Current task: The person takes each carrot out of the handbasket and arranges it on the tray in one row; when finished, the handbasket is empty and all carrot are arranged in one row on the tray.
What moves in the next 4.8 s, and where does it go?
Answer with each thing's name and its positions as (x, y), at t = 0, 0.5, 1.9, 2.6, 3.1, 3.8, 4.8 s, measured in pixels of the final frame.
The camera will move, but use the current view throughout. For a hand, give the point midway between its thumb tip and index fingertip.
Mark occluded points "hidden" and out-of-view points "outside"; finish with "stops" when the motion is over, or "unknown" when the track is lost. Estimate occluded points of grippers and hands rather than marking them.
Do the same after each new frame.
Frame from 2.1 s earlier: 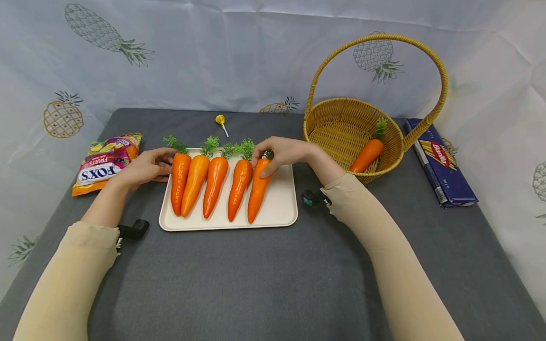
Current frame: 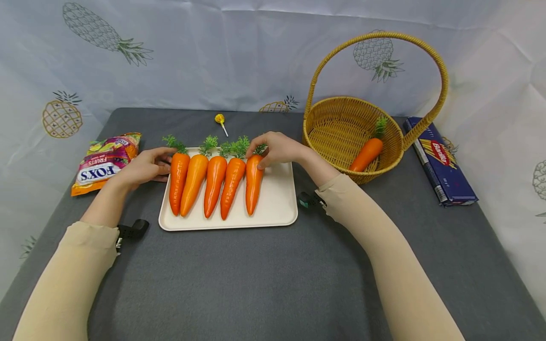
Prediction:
right hand: (252, 163) (253, 155) (292, 110) (330, 103) (354, 108) (364, 117) (359, 137)

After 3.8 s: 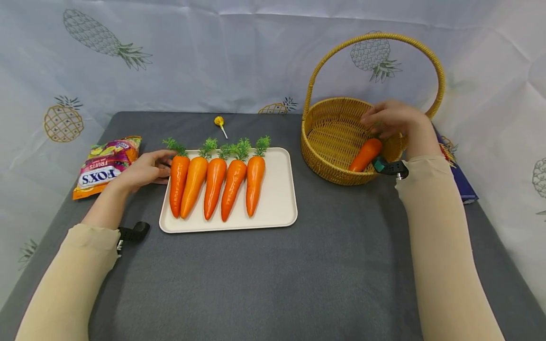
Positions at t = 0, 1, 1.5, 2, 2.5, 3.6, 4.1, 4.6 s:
orange carrot with green leaves: (366, 155) (363, 155) (350, 149) (349, 150) (345, 148) (342, 131) (332, 127) (310, 136)
right hand: (362, 117) (357, 137) (356, 139) (350, 141) (354, 145) (354, 130) (343, 121) (323, 127)

